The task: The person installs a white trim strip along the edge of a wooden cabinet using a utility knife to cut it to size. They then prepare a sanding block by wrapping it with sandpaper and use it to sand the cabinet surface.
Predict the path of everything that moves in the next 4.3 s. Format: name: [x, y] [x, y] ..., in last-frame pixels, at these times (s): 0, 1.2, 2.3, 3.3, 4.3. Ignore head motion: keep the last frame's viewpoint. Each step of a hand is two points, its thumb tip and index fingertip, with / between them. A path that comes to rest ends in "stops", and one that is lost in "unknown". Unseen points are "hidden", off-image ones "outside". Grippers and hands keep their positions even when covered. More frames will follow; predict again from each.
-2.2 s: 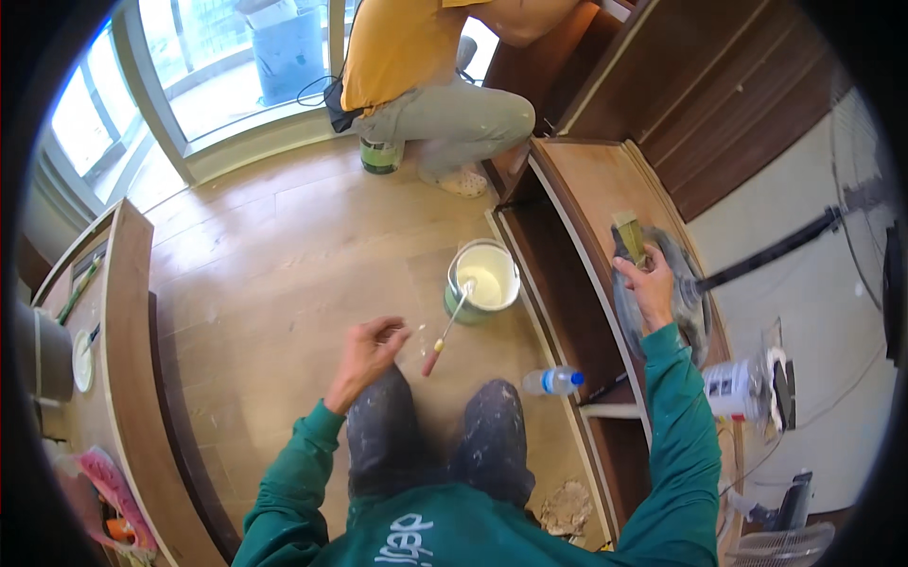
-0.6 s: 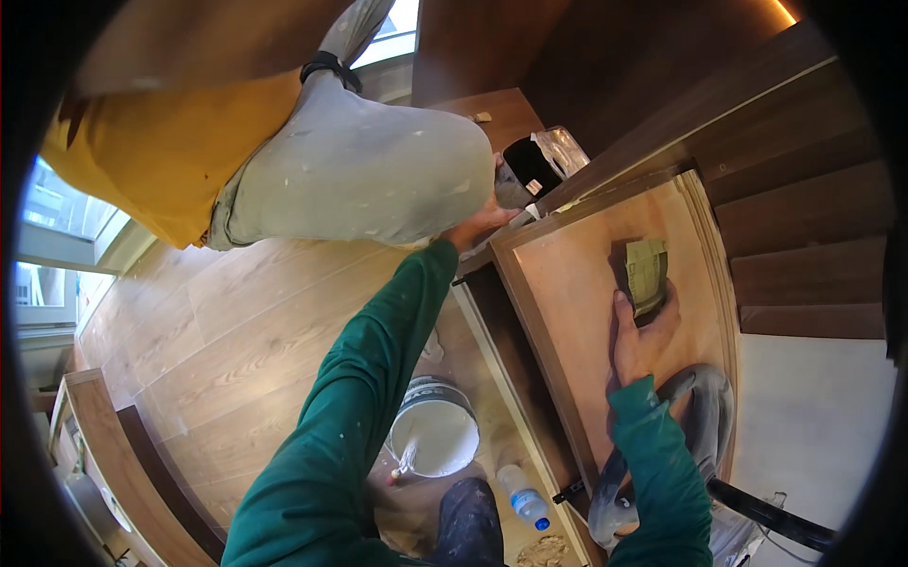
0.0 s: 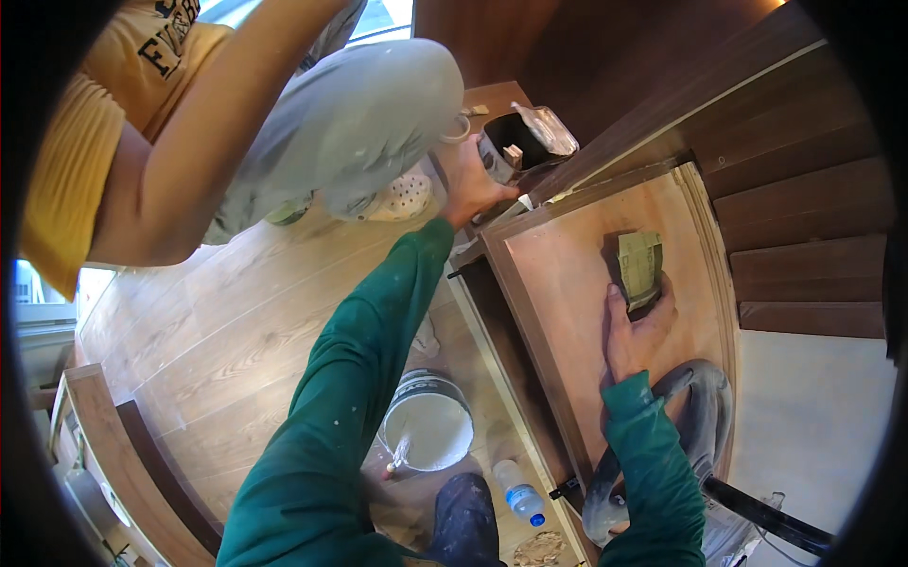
green sandpaper-wrapped sanding block: [638, 269] [658, 389] outside outside outside
rectangular metal can: [522, 145] [278, 543] [468, 556] outside [484, 558]
left hand: [514, 187]/[476, 133] [294, 530]/[241, 511] [442, 558]/[442, 532] outside [490, 545]/[486, 524]
right hand: [614, 289]/[665, 273] [599, 422]/[649, 386] outside outside outside

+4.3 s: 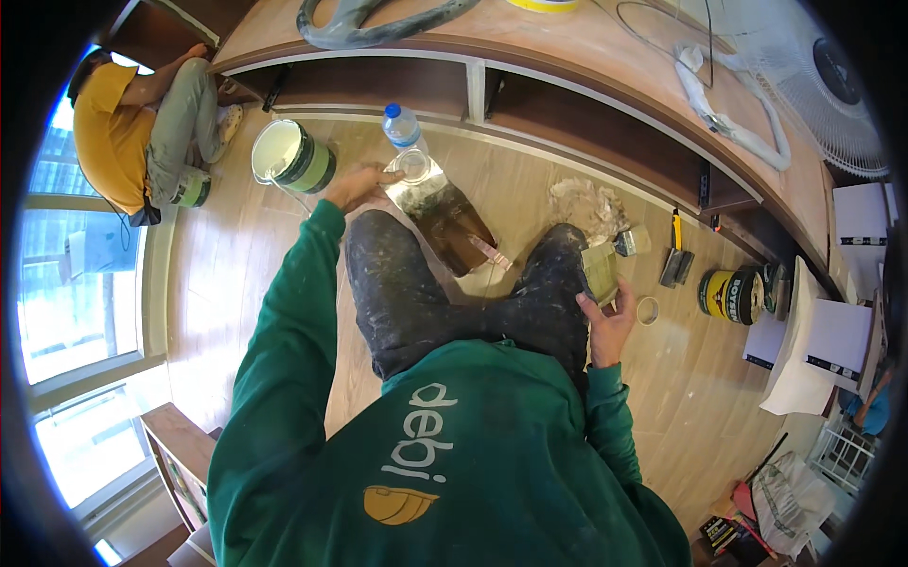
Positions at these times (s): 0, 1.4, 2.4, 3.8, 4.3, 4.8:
rectangular metal can: [438, 213] [450, 227] stops
paint-stained wooden stick: [490, 252] [477, 258] [471, 249] hidden hidden [457, 246]
left hand: [397, 177]/[391, 174] [455, 252]/[460, 245] [462, 246]/[462, 238] [455, 243]/[459, 232] [457, 257]/[461, 246] [464, 251]/[458, 237]
right hand: [580, 296]/[613, 273] [577, 308]/[613, 294] [574, 297]/[612, 279] [580, 294]/[614, 271] [578, 297]/[610, 275] [573, 298]/[605, 273]

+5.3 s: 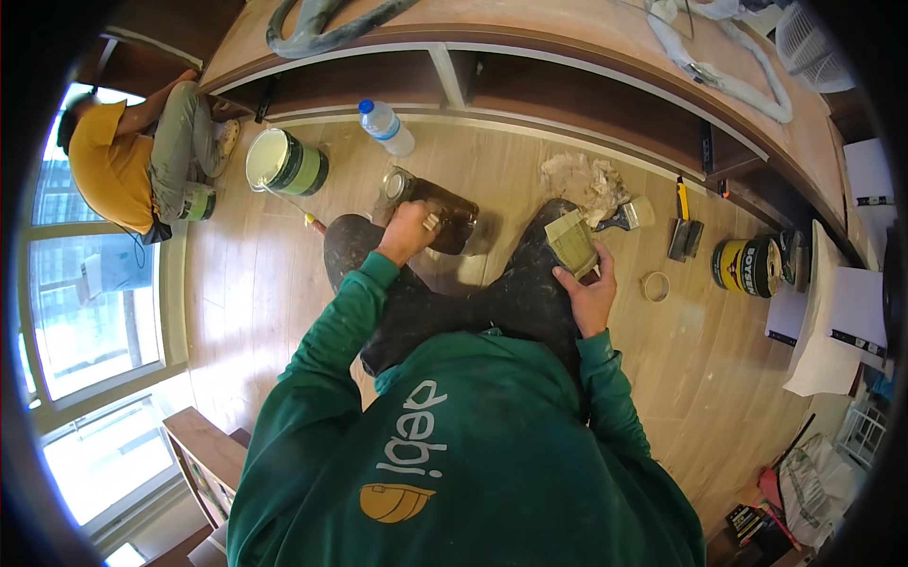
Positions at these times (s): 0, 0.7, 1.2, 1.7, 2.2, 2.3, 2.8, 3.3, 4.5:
green sandpaper-wrapped sanding block: [572, 242] [557, 229] [472, 192] [481, 206] [484, 212] [482, 215] [500, 205] [468, 221] [451, 225]
rectangular metal can: [427, 211] [430, 213] [399, 217] [380, 219] [381, 203] [379, 201] [357, 200] stops
paint-stained wooden stick: [431, 221] [431, 228] [398, 213] hidden hidden hidden [379, 225] [424, 197] [424, 197]
left hand: [438, 223]/[440, 213] [442, 235]/[447, 228] [414, 225]/[418, 213] [418, 226]/[421, 214] [430, 241]/[438, 234] [423, 236]/[431, 229] [385, 224]/[375, 212] [438, 213]/[424, 188] [422, 213]/[411, 196]
right hand: [558, 270]/[592, 241] [541, 251]/[569, 225] [463, 213]/[481, 195] [468, 226]/[491, 212] [469, 236]/[496, 216] [474, 236]/[502, 205] [501, 238]/[526, 188] [472, 248]/[498, 202] [503, 225]/[513, 206]

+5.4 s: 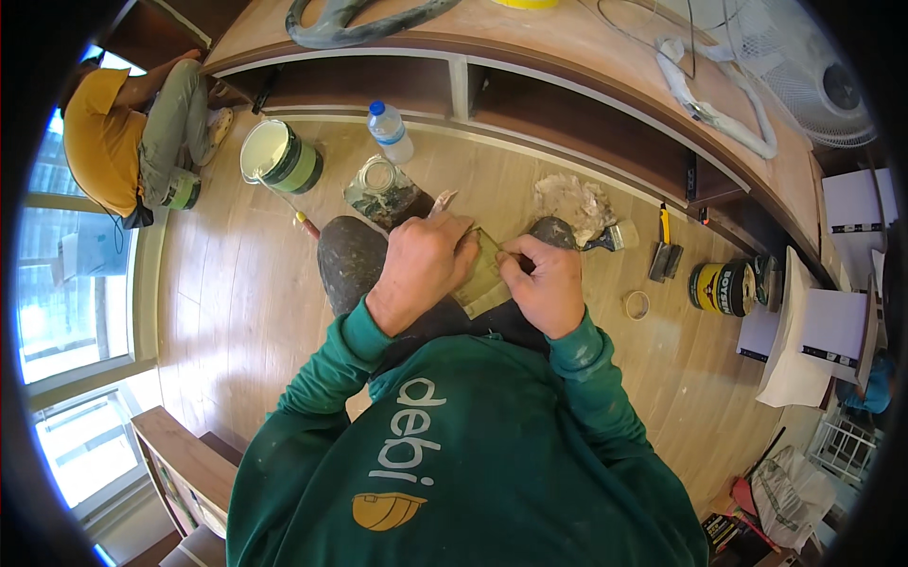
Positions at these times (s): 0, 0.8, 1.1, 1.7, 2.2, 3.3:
green sandpaper-wrapped sanding block: [482, 275] [488, 248] [483, 250] [457, 257] [453, 264] [331, 325]
left hand: [472, 240]/[466, 229] [461, 227]/[454, 228] [460, 235]/[455, 232] [449, 301]/[444, 217] [445, 309]/[444, 226] [351, 344]/[307, 317]
right hand: [506, 258]/[506, 251] [507, 234]/[518, 225] [508, 227]/[510, 229] [473, 280]/[489, 214] [468, 303]/[469, 227] [423, 215]/[425, 208]

